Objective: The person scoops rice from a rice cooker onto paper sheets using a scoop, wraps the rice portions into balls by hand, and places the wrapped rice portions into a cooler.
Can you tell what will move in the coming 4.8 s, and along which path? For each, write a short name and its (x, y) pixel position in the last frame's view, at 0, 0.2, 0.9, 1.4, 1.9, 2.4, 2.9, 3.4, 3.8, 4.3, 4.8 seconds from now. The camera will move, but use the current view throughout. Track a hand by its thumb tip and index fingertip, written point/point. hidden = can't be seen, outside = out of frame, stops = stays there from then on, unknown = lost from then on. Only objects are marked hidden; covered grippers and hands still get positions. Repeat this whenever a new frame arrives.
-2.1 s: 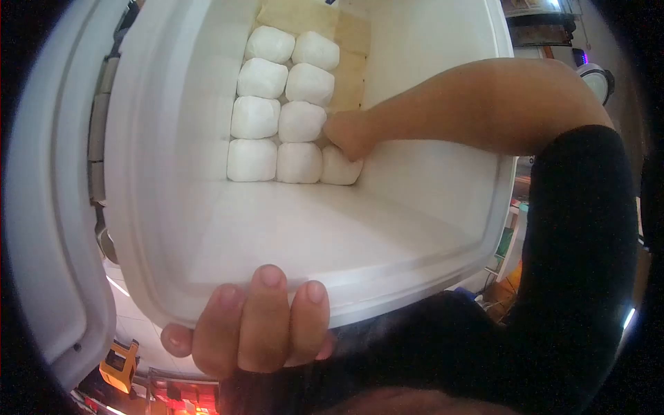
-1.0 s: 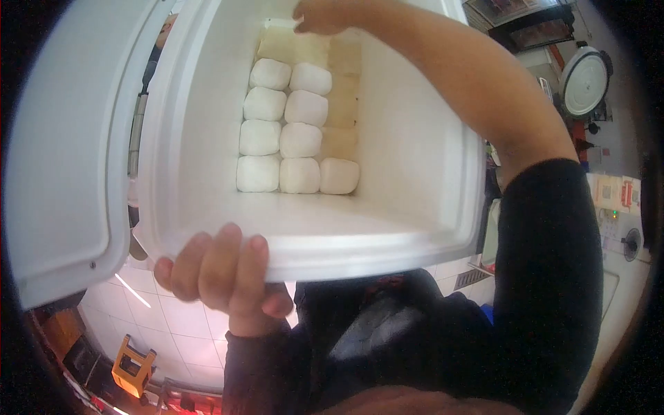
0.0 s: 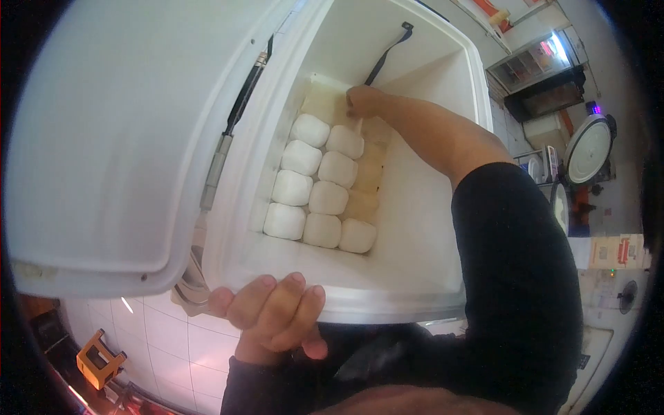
tan liner sheet: (368, 135) (369, 130) (368, 127) (368, 129) (368, 127) (368, 131) (367, 127) (366, 121) (369, 120) (349, 110) (416, 160)
left hand: (326, 356)/(316, 292) (324, 356)/(317, 289) (325, 352)/(318, 287) (322, 348)/(318, 287) (323, 350)/(318, 289) (324, 347)/(319, 288) (322, 346)/(319, 289) (321, 349)/(319, 292) (317, 349)/(316, 291) (321, 348)/(319, 291) (323, 353)/(303, 284)
right hand: (349, 115)/(354, 102) (349, 111)/(352, 99) (337, 119)/(345, 104) (336, 122)/(343, 112) (340, 109)/(344, 101) (339, 110)/(338, 100) (341, 98)/(341, 94) (348, 91)/(350, 91) (335, 91)/(337, 90) (369, 117)/(370, 114) (438, 116)/(417, 74)

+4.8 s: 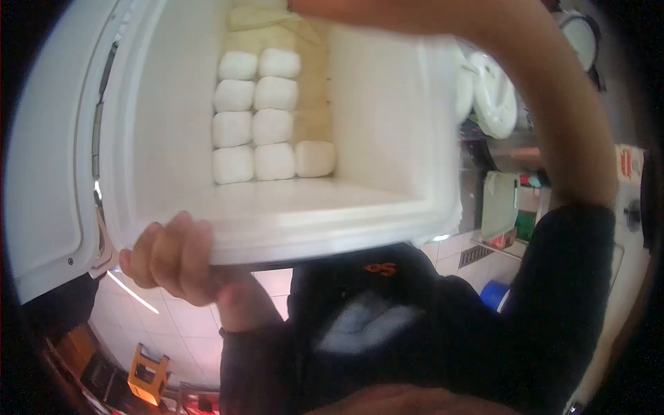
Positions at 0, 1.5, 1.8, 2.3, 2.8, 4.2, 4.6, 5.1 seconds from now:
teal rice scoop: hidden (573, 126) (553, 114) (540, 142) (556, 137) (438, 193) (432, 199) (440, 192)
left hand: (243, 311)/(205, 229) (422, 230)/(414, 182) (419, 229)/(412, 183) (420, 229)/(415, 183) (420, 229)/(415, 182) (418, 226)/(412, 186) stops
right hand: outside (579, 142)/(584, 134) (564, 127)/(564, 113) (552, 151)/(548, 145) (565, 149)/(563, 137) (458, 193)/(453, 179) (437, 205)/(435, 186) (441, 205)/(453, 177)

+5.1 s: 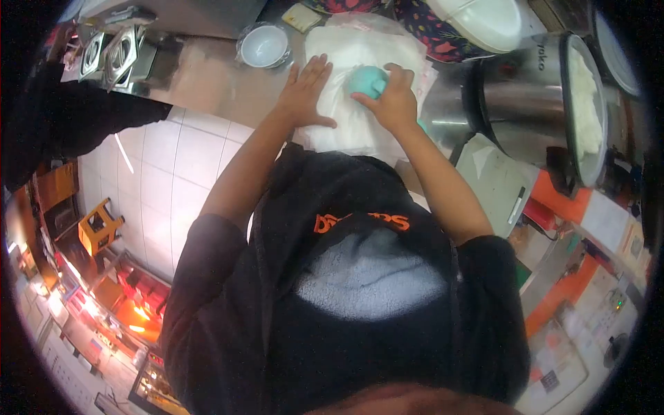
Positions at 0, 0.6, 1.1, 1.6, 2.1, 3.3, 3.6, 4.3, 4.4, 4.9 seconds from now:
teal rice scoop: (366, 84) (604, 203) (579, 208) stops
paper-wrapped rice ball: hidden (368, 91) (368, 91) (370, 92) (371, 92) (362, 101) stops
left hand: (332, 123)/(330, 66) (334, 135)/(342, 125) (338, 110)/(339, 107) (333, 144)/(341, 122) (323, 129)/(332, 117) (360, 129)/(376, 107) (363, 126)/(379, 109) (343, 117)/(341, 107) (349, 106)/(347, 94) (340, 120)/(337, 116)
right hand: (357, 96)/(388, 68) (604, 223)/(606, 208) (390, 145)/(400, 123) (416, 139)/(412, 133) (417, 136)/(414, 130) (380, 72)/(379, 67) (378, 112)/(379, 109) (392, 106)/(392, 103) (388, 112)/(389, 112) (388, 104)/(387, 107)

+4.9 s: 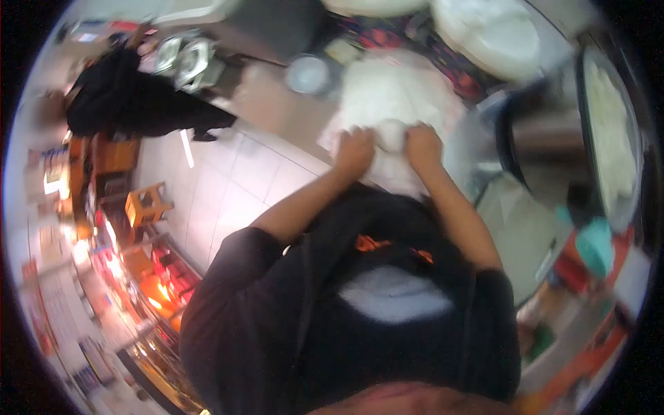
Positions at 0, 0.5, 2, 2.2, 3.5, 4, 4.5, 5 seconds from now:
teal rice scoop: (594, 246) (594, 246) (594, 246) (594, 246) (594, 246) (594, 246) (594, 246) (605, 224)
paper-wrapped rice ball: (390, 136) (390, 131) (151, 217) (129, 146) (288, 16) outside hidden hidden
left hand: (368, 147)/(366, 143) (376, 133)/(386, 116) (152, 245)/(139, 242) (134, 178)/(119, 167) (156, 32)/(175, 14) (157, 21)/(172, 9) (168, 19)/(167, 10) (364, 155)/(366, 123)
right hand: (411, 135)/(411, 138) (404, 127)/(399, 119) (155, 190)/(159, 159) (144, 164)/(150, 124) (283, 14)/(296, 13) outside (583, 268)/(594, 264) (595, 233)/(614, 222)

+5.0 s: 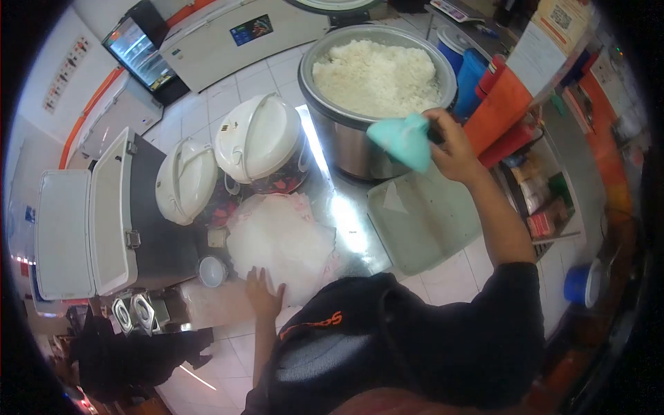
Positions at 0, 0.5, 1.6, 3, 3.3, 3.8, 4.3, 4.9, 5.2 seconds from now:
teal rice scoop: (402, 140) (391, 57) (384, 107) (275, 259) (273, 251) (463, 91) (431, 153) stops
paper-wrapped rice ball: hidden hidden hidden hidden hidden (276, 251) (276, 251) (280, 252) (291, 262)
left hand: (282, 287)/(262, 269) (288, 284)/(263, 261) (285, 285)/(262, 258) (269, 285)/(241, 252) (270, 283)/(243, 250) (291, 299)/(285, 281) (281, 287)/(279, 278) (275, 303)/(272, 294) (268, 293)/(269, 291)
right hand: (424, 144)/(422, 115) (419, 49)/(405, 34) (407, 99)/(400, 96) (279, 270)/(261, 253) (270, 265)/(266, 236) (494, 112)/(482, 91) (333, 265)/(332, 252) (325, 254)/(318, 255) (311, 245)/(317, 246)

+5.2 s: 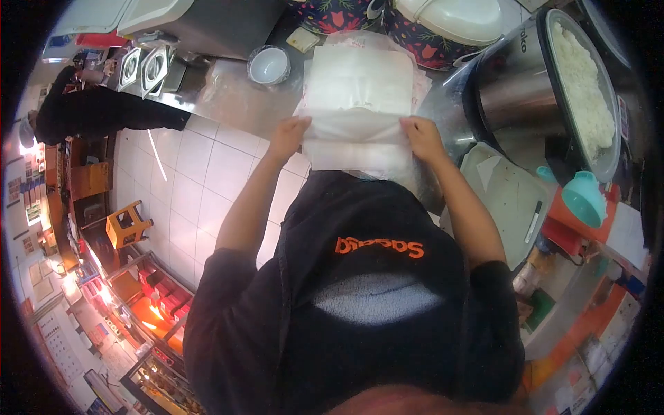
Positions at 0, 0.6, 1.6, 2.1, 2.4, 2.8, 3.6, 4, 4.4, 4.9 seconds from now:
paper-wrapped rice ball: (357, 122) (355, 119) (355, 122) (359, 124) (361, 122) (364, 118) (142, 46) outside outside (287, 7)
left hand: (314, 132)/(316, 131) (351, 144)/(363, 123) (337, 134)/(334, 124) (335, 138)/(333, 132) (336, 129)/(334, 126) (336, 138)/(349, 115) (88, 60)/(82, 56) (114, 34)/(123, 17) (125, 31)/(142, 16) (131, 32)/(138, 18)
right hand: (401, 128)/(402, 134) (366, 89)/(366, 83) (382, 122)/(382, 119) (374, 133)/(376, 130) (377, 122)/(376, 120) (377, 112)/(368, 102) (125, 53)/(124, 37) outside outside outside

